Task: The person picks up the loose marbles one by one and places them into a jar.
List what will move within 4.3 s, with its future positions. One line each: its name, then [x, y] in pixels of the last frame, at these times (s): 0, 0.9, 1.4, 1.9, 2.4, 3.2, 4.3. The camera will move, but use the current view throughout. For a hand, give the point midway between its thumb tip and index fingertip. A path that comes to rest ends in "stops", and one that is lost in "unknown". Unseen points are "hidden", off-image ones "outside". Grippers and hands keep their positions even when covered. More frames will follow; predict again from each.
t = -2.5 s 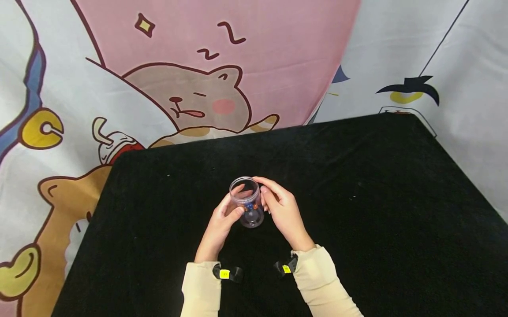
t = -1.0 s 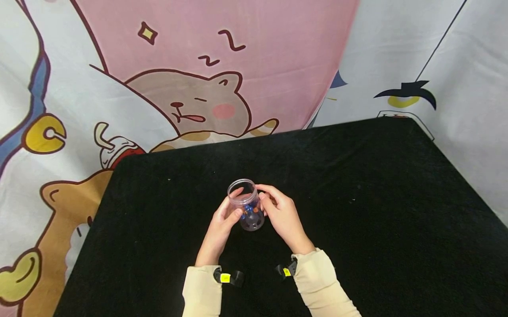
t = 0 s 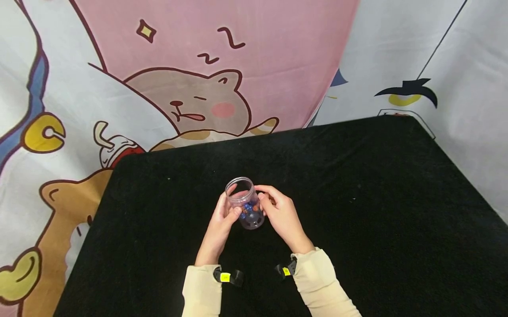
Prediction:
right hand: [262, 192] [261, 193] [262, 193] [262, 193] [262, 194] [264, 194] [291, 194]

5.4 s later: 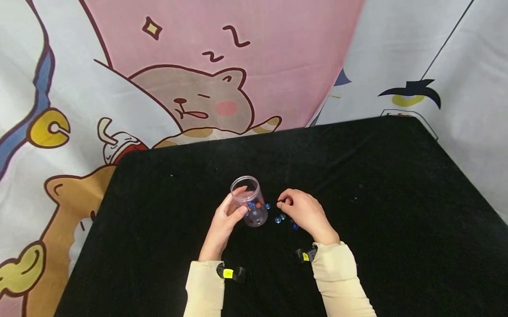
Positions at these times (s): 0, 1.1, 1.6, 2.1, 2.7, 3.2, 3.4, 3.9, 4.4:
right hand: [286, 204] [263, 190] [259, 194] [266, 187] [268, 196] [267, 203] [268, 205] [272, 206] [274, 204]

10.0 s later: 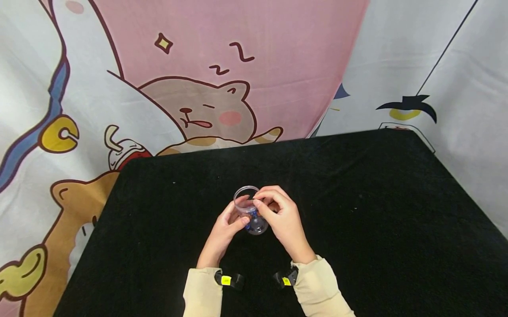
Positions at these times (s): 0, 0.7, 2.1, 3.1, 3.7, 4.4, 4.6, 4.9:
right hand: [260, 201] [263, 198] [273, 194] stops

